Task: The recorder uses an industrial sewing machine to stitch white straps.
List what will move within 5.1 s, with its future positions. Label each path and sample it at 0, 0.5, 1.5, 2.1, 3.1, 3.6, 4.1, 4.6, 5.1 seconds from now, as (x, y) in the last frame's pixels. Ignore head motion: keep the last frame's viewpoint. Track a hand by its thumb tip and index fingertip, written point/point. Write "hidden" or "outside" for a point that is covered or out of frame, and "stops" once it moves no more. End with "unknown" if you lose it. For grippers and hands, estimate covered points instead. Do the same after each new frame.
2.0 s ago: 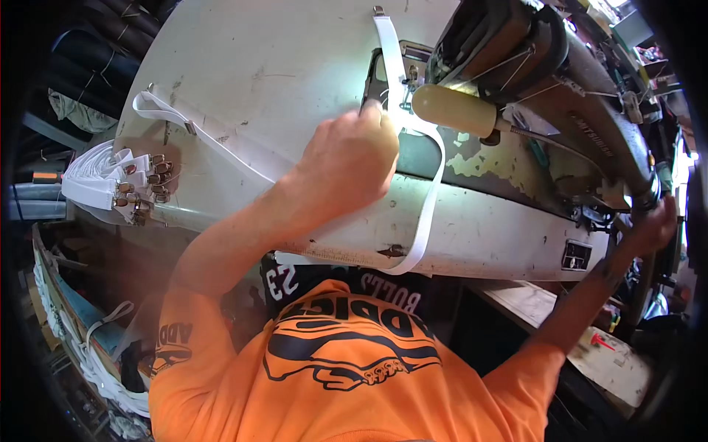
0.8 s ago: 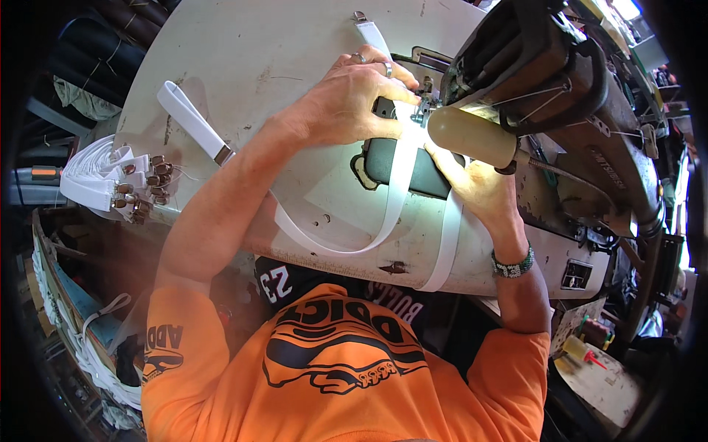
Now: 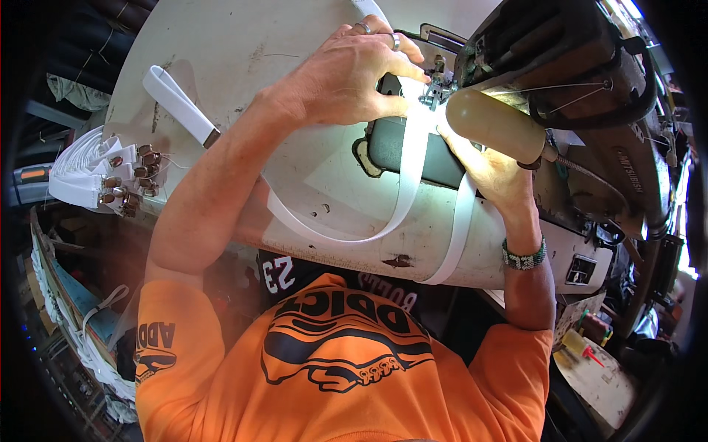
white suspender strap with metal clips: (418, 113) (420, 113) (423, 111) (424, 110) (425, 103) (423, 111) (428, 116) (436, 120) (447, 125)
sewing machine handwheel: (662, 224) (662, 224) (662, 224) (662, 224) (661, 206) (667, 228) stops
left hand: (397, 98)/(414, 80) (399, 88)/(416, 73) (399, 84)/(421, 65) (399, 80)/(421, 64) (411, 93)/(427, 70) (409, 93)/(412, 70) (419, 118)/(398, 86) (419, 116)/(406, 101) (423, 116)/(413, 111)
right hand: (450, 142)/(460, 119) (449, 134)/(458, 115) (457, 139)/(472, 115) (463, 126)/(475, 107) (672, 208)/(675, 201) (398, 226)/(418, 228) (467, 155)/(499, 135) (455, 161)/(453, 143) (677, 176)/(674, 167)

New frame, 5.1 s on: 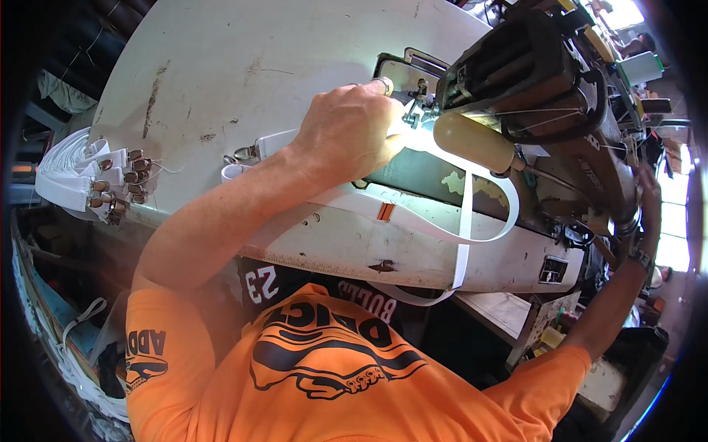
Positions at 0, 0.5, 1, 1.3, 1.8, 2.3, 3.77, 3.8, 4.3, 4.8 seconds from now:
white suspender strap with metal clips: (420, 139) (414, 137) (412, 137) (414, 136) (417, 137) (416, 136) (394, 123) (396, 122) (391, 128) (390, 132)
left hand: (399, 131)/(389, 127) (395, 130)/(379, 124) (393, 134)/(376, 125) (395, 131)/(381, 124) (394, 134)/(380, 121) (393, 130)/(390, 117) (401, 337)/(406, 310) (397, 336)/(395, 311) (388, 139)/(365, 121) (385, 145)/(368, 136)
right hand: (643, 170)/(640, 163) (645, 190)/(634, 186) (644, 190)/(634, 188) (642, 188)/(631, 190) (644, 190)/(635, 190) (643, 192)/(631, 191) (460, 189)/(472, 180) (463, 181)/(469, 177) (464, 144)/(466, 115) (436, 168)/(428, 151)

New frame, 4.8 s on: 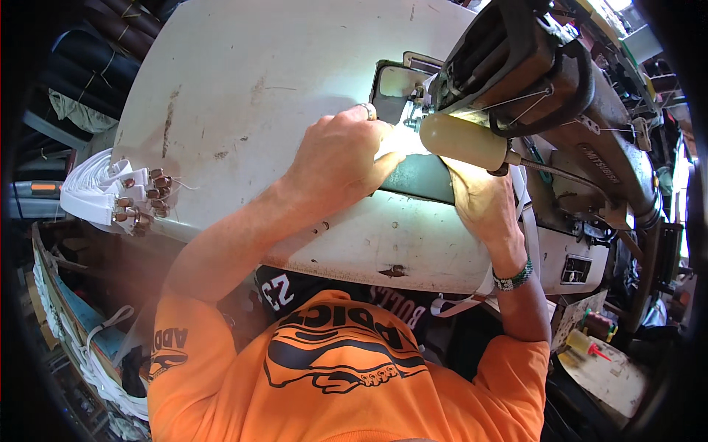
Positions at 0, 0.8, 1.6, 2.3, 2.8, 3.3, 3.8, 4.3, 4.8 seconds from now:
white suspender strap with metal clips: (403, 140) (404, 136) (403, 132) (408, 130) (408, 128) (412, 129) (405, 131) (401, 132) (390, 126)
left hand: (396, 154)/(381, 145) (393, 146)/(376, 143) (395, 139)/(386, 134) (398, 142)/(380, 135) (400, 140)/(381, 138) (403, 141)/(383, 142) (400, 145)/(384, 147) (403, 165)/(380, 150) (370, 27)/(371, 18)
right hand: (452, 174)/(442, 157) (459, 172)/(448, 157) (466, 172)/(453, 155) (464, 166)/(456, 150) (465, 171)/(454, 148) (466, 164)/(453, 144) (487, 192)/(480, 156) (468, 183)/(484, 167) (461, 128)/(461, 117)

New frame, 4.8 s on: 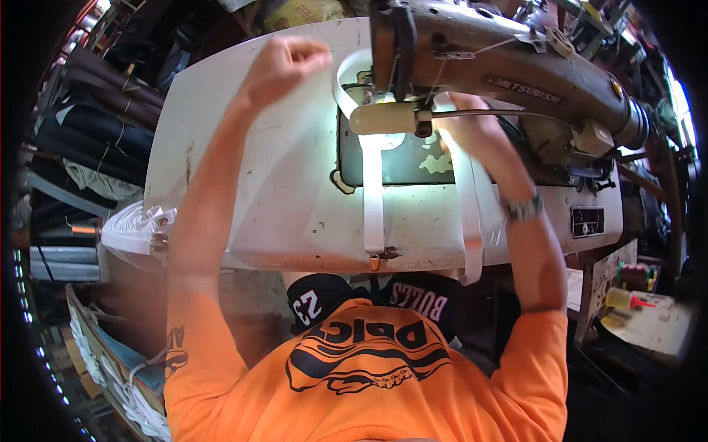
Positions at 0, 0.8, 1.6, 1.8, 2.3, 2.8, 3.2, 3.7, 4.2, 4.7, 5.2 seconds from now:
white suspender strap with metal clips: (371, 138) (363, 167) (373, 139) (377, 138) (381, 142) (380, 141) (380, 140) stops
left hand: (327, 62)/(328, 54) (359, 41)/(360, 20) (355, 165)/(361, 143) (373, 181)/(376, 156) (379, 184)/(379, 157) (372, 183)/(371, 153) (374, 183)/(371, 151) (373, 181)/(370, 147) (373, 181)/(371, 144) (376, 186)/(372, 143) (379, 200)/(372, 148)
right hand: (429, 123)/(430, 114) (449, 74)/(455, 71) (424, 133)/(429, 133) (413, 156)/(408, 143) (414, 161)/(407, 150) (413, 163)/(406, 154) (412, 160)/(406, 150) (414, 165)/(408, 156) (412, 160)/(407, 149) (413, 162)/(406, 151) (413, 164)/(408, 156)

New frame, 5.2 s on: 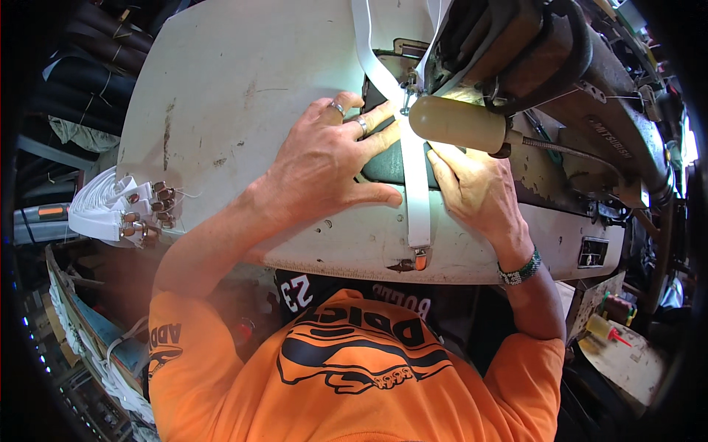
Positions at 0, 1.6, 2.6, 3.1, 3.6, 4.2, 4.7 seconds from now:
white suspender strap with metal clips: (407, 117) (432, 122) (408, 119) (401, 103) (397, 116) stops
sewing machine handwheel: (662, 190) (680, 214) (666, 197) (662, 190) stops
left hand: (394, 196)/(395, 132) (400, 201)/(399, 138) (403, 201)/(396, 137) (382, 76)/(394, 61) (388, 118)/(370, 114) (394, 134)/(392, 100) (391, 125)/(394, 100)
right hand: (439, 159)/(434, 148) (686, 210)/(686, 203) (663, 195)/(674, 191) (668, 194)/(672, 174) (507, 190)/(515, 162) (436, 142)/(444, 117) (440, 146)/(443, 122)

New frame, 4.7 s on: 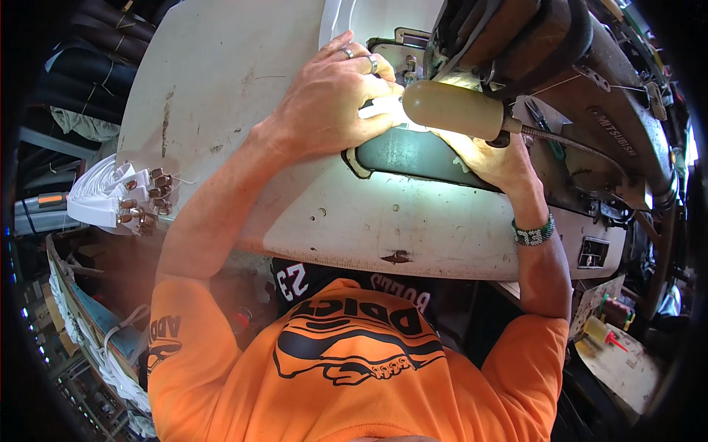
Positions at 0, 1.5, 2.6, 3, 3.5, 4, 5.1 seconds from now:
white suspender strap with metal clips: (392, 107) (390, 94) (387, 97) (397, 95) (408, 91) (377, 57) (343, 47)
left hand: (389, 115)/(392, 90) (390, 97)/(396, 82) (386, 98)/(393, 82) (398, 100)/(400, 82) (406, 100)/(409, 80) (361, 66)/(366, 44) (341, 70)/(334, 31)
right hand: (439, 138)/(443, 113) (661, 228)/(648, 184) (668, 175)/(673, 164) (670, 196)/(676, 184) (686, 189)/(679, 170) (678, 171)/(670, 157) (455, 84)/(458, 73)

